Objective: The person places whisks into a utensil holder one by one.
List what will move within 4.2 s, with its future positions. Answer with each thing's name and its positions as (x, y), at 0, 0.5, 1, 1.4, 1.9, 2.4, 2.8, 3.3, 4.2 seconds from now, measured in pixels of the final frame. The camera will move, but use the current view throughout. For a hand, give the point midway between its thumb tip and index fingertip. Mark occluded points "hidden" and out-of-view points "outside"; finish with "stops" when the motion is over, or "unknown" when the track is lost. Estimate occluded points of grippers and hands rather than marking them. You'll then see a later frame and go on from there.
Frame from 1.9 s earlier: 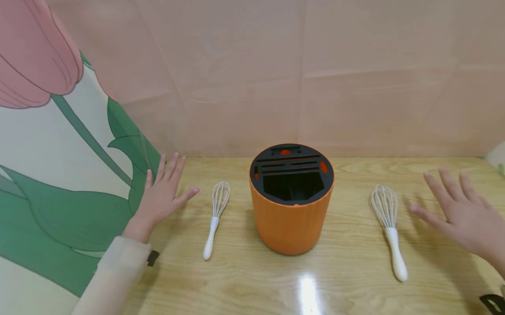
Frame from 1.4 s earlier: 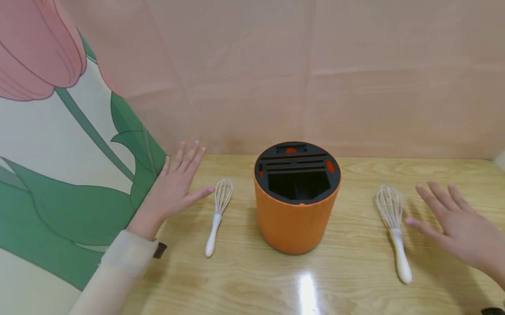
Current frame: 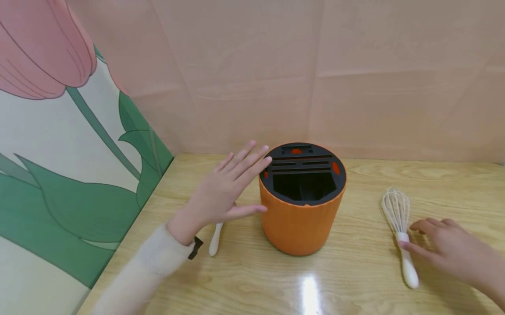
large white whisk: (402, 237) (402, 237) (402, 237) (402, 237) (403, 237) (404, 235) (402, 231) (399, 219) (389, 207)
left hand: (279, 184) (286, 186) (287, 186) (287, 189) (289, 190) (291, 189) stops
right hand: (415, 239) (412, 243) (411, 247) (413, 247) (409, 243) (411, 240) (410, 233) (408, 221) (396, 211)

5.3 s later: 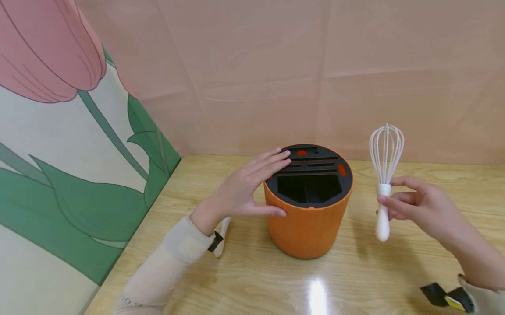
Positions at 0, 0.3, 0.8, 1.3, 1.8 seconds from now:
large white whisk: (384, 187) (381, 182) (378, 174) (371, 162) hidden
right hand: (392, 194) (390, 190) (384, 184) (377, 174) unknown

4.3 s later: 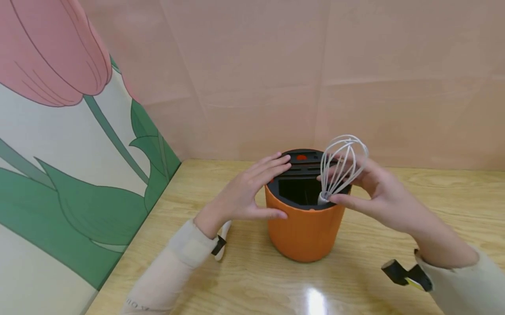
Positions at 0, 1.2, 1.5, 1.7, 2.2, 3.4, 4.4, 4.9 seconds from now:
left hand: (297, 192) (297, 192) (297, 193) (291, 190) (263, 184) (231, 201) (236, 219) (238, 226)
right hand: (339, 179) (335, 192) stops

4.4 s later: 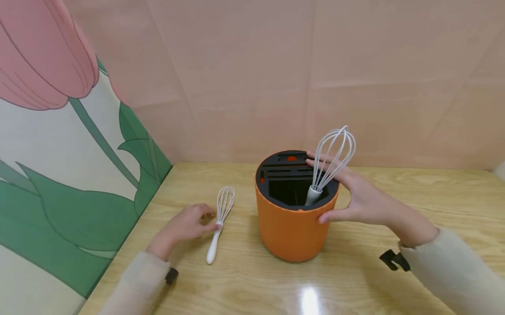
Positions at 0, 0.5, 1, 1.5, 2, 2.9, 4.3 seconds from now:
small white whisk: (219, 225) (220, 224) (216, 222) (213, 222) (210, 219) (210, 205) (223, 194)
left hand: (228, 221) (230, 228) (226, 228) (225, 225) (222, 221) (221, 209) (232, 197)

